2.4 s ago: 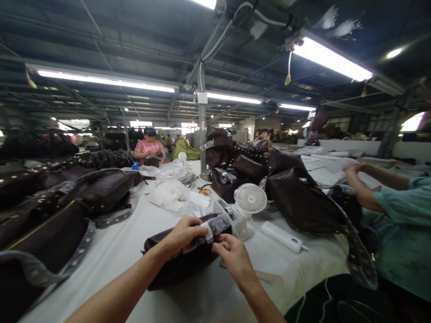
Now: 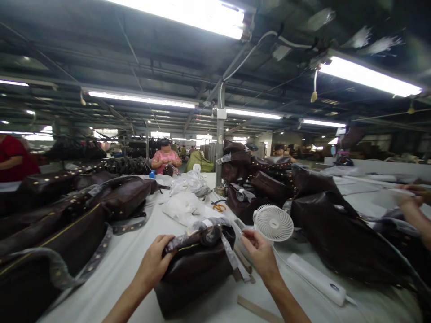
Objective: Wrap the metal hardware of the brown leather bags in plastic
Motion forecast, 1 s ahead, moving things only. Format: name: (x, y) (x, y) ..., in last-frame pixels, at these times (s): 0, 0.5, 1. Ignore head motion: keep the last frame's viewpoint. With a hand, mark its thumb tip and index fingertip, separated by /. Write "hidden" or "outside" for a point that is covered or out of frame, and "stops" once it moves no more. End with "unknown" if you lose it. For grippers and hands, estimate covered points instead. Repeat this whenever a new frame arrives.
left hand: (173, 247)/(177, 239) (165, 243)/(165, 235) (164, 264)/(150, 245)
right hand: (238, 235)/(240, 231) (227, 234)/(227, 224) (232, 240)/(230, 232)

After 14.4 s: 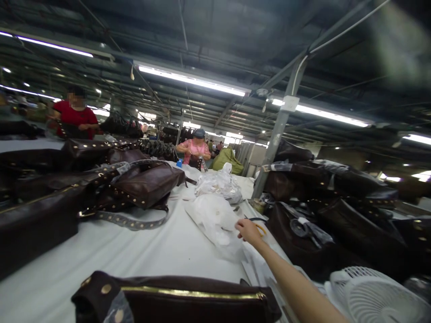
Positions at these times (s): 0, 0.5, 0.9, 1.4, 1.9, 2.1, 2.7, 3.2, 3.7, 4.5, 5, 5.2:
brown leather bag with studded strap: (178, 303) (178, 303) (178, 303) outside outside outside hidden hidden hidden hidden hidden hidden
small translucent plastic sleeve: (236, 230) outside outside outside hidden hidden hidden hidden hidden hidden hidden outside
right hand: (234, 225)/(236, 230) outside outside outside outside outside outside outside outside outside outside outside

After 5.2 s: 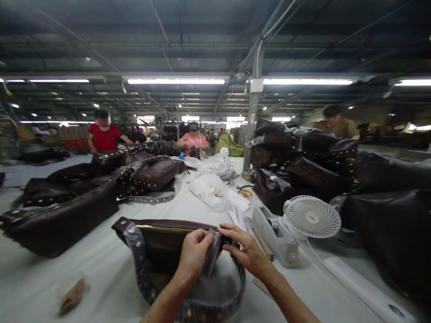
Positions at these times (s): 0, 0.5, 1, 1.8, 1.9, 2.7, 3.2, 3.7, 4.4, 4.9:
small translucent plastic sleeve: (211, 255) (212, 255) (212, 246) (215, 239) (216, 239) (206, 249) (205, 257) (205, 254) (210, 251) (212, 250)
left hand: (216, 233)/(214, 243) (214, 233)/(213, 242) (218, 239)/(212, 242) (218, 235)/(216, 241) (217, 242)/(217, 242) (214, 221)/(217, 246) (221, 243)/(218, 248) (222, 239)/(216, 241) (222, 232)/(217, 240) unknown
right hand: (224, 247)/(217, 232) (214, 234)/(212, 234) (217, 233)/(218, 234) (221, 238)/(223, 241) (221, 236)/(222, 240) (216, 235)/(216, 240) (221, 238)/(215, 234) (225, 241)/(218, 234) (277, 224)/(281, 226) unknown

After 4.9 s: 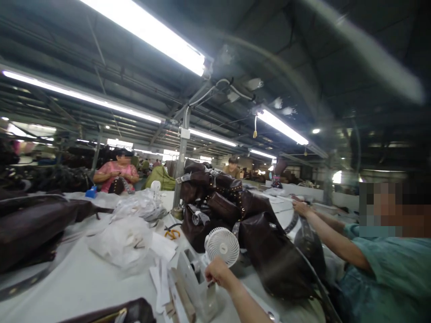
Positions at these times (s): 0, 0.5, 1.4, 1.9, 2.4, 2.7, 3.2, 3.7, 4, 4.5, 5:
piece of clear tape: hidden hidden (122, 310) (119, 314) (121, 319) hidden hidden hidden hidden hidden hidden

